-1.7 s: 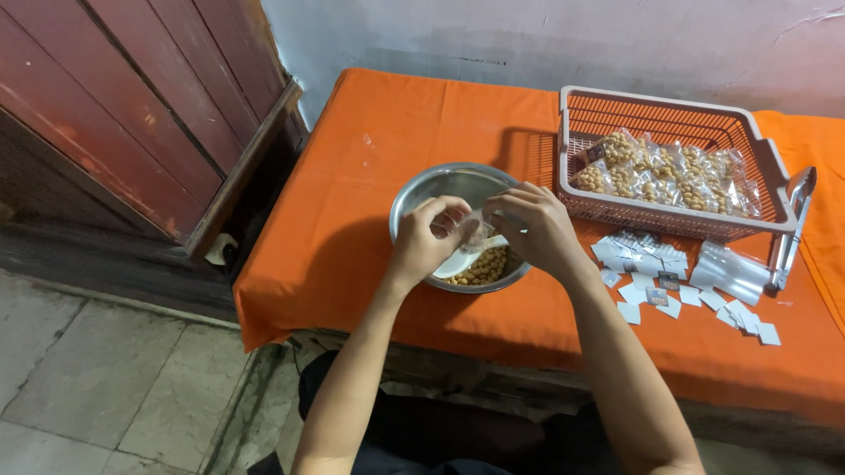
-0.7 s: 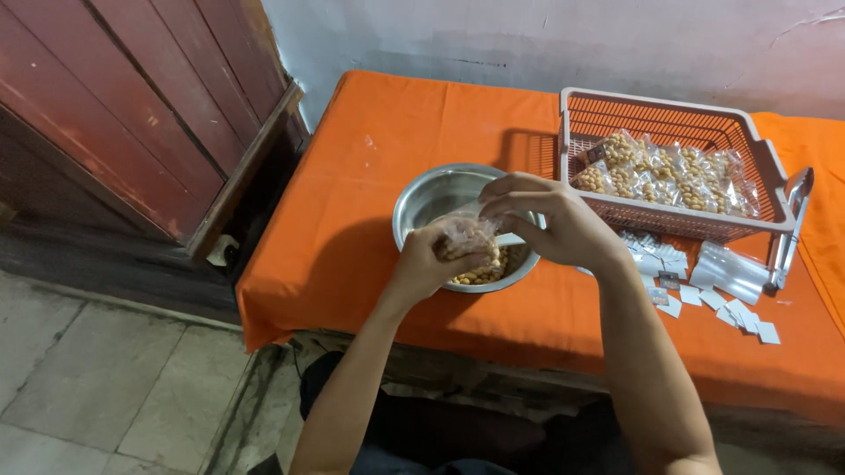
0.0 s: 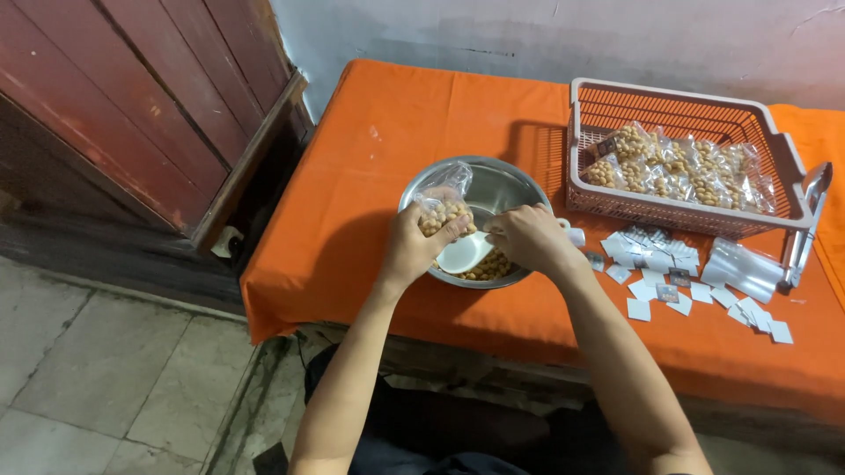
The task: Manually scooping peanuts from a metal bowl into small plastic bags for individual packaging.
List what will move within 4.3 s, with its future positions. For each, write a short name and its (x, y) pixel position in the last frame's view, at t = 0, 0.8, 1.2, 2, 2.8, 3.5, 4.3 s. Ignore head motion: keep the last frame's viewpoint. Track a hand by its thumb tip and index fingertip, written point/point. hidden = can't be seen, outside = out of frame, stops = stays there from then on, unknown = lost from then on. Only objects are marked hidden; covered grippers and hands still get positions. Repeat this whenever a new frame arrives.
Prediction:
small clear plastic bag of peanuts: (444, 205) (447, 204) (449, 207) (464, 234) (463, 245) (467, 250) (464, 238)
white plastic scoop spoon: (470, 251) (491, 250) (496, 247) (494, 260) (494, 260) (494, 260) (497, 198)
left hand: (484, 221)/(452, 218) (481, 220)/(460, 193) (481, 224)/(460, 197) (490, 246)/(479, 211) (496, 259)/(480, 215) (493, 283)/(485, 224) (490, 263)/(477, 212)
right hand: (495, 239)/(499, 238) (515, 235)/(517, 238) (526, 233)/(523, 228) (517, 215)/(498, 211) (475, 237)/(472, 214) (480, 248)/(460, 232) (522, 183)/(519, 184)

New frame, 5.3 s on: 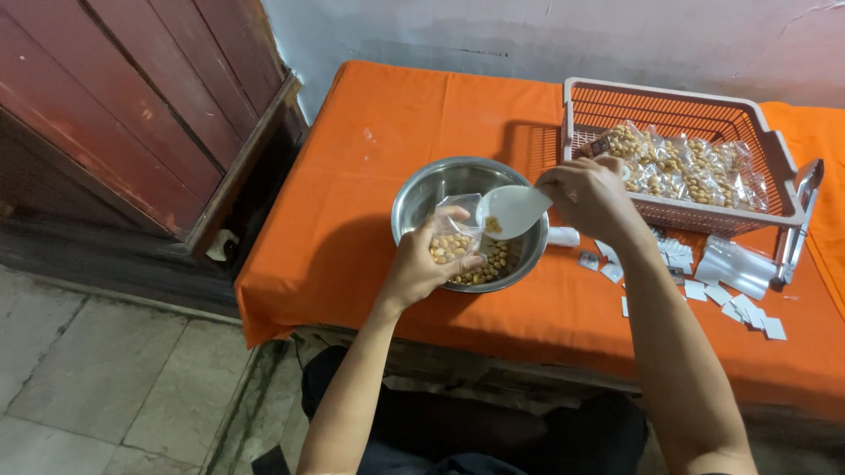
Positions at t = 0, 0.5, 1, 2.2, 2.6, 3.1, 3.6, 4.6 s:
white plastic scoop spoon: (515, 210) (502, 170) (494, 209) (498, 175) (495, 184) (488, 230) (526, 167) (495, 184)
right hand: (543, 187)/(542, 186) (540, 147)/(538, 145) (511, 189)/(513, 191) (534, 148)/(533, 151) (531, 159)/(525, 165) (488, 217)/(490, 215) (562, 141)/(561, 143) (533, 153)/(526, 162)

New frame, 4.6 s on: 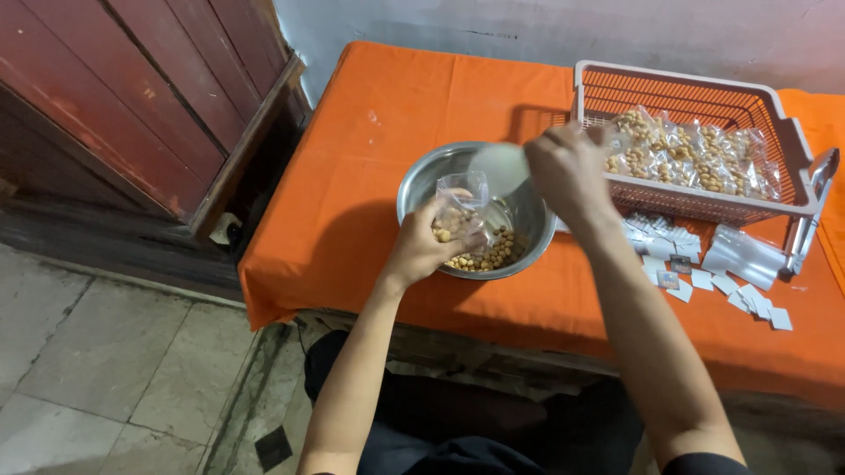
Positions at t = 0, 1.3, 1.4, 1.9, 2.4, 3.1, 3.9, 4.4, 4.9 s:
white plastic scoop spoon: (502, 169) (521, 160) (525, 147) (497, 162) (494, 158) (493, 161) (500, 191) (484, 217) (505, 226)
left hand: (492, 243)/(476, 196) (492, 250)/(475, 202) (489, 252)/(472, 214) (487, 250)/(475, 206) stops
right hand: (541, 137)/(534, 147) (560, 146)/(561, 151) (560, 131)/(564, 138) (532, 144)/(536, 144) (531, 140)/(533, 138) (527, 141)/(531, 142) (516, 175)/(522, 179) (474, 197)/(481, 207) (519, 205)/(523, 206)

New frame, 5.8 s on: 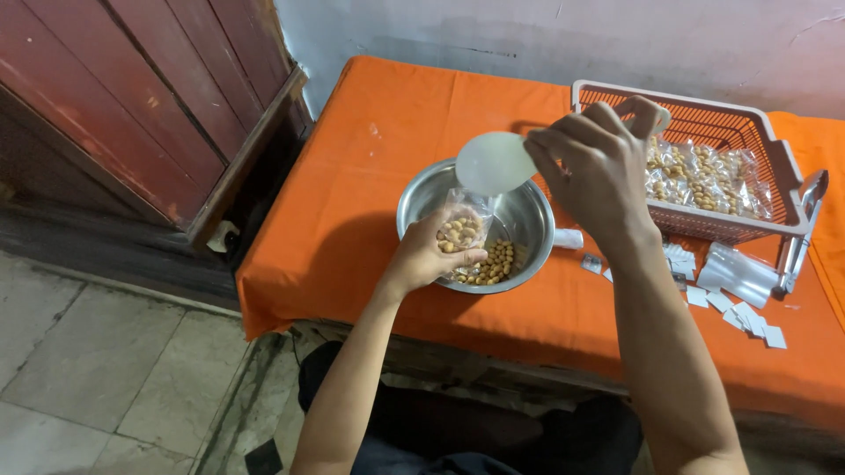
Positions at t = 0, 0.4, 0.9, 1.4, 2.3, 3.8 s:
white plastic scoop spoon: (498, 162) (493, 238) (510, 216) (514, 161) (503, 236) (502, 250)
right hand: (525, 138)/(526, 142) (492, 219)/(497, 218) (525, 198)/(530, 196) (545, 144)/(549, 143) (511, 219)/(517, 214) (500, 231)/(506, 225)

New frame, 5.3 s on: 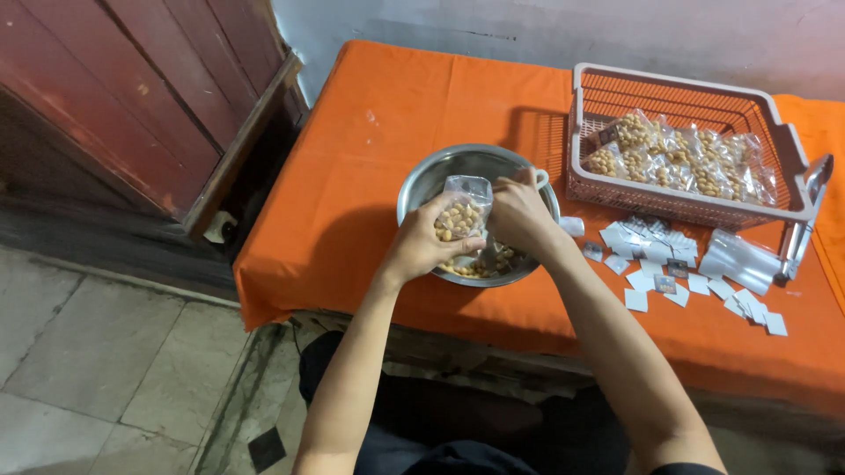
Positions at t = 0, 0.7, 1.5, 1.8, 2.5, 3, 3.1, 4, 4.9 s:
white plastic scoop spoon: (492, 235) (521, 199) (523, 163) (508, 155) (506, 221) (527, 205) (527, 204) (503, 170) (519, 193)
right hand: (485, 210)/(495, 216) (539, 180)/(543, 177) (552, 144)/(558, 144) (535, 133)/(538, 138) (519, 199)/(526, 197) (552, 184)/(553, 182) (552, 183)/(554, 183) (530, 147)/(529, 157) (547, 175)/(550, 175)

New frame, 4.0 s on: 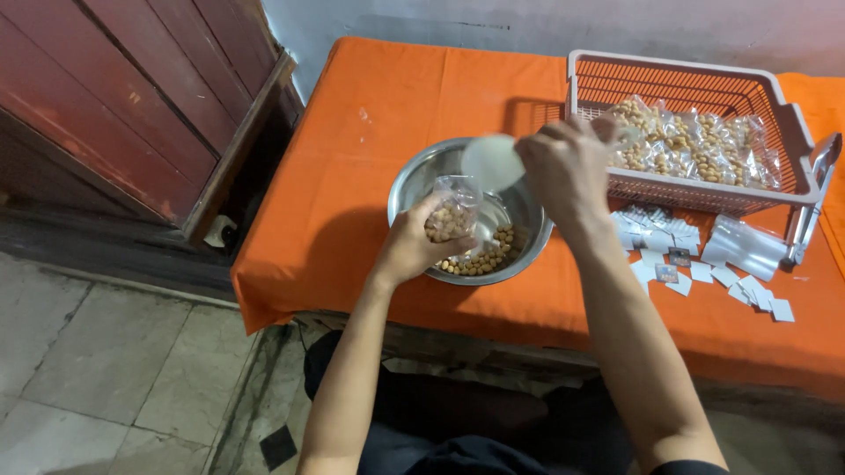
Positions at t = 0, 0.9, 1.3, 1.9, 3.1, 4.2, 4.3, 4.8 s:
white plastic scoop spoon: (495, 162) (513, 185) (501, 158) (485, 214) (486, 162) (512, 211) (520, 207) (528, 162)
right hand: (522, 138)/(521, 148) (541, 166)/(544, 166) (529, 136)/(533, 135) (484, 192)/(490, 201) (513, 135)/(515, 136) (528, 184)/(535, 182) (534, 182)/(539, 179) (557, 138)/(566, 138)

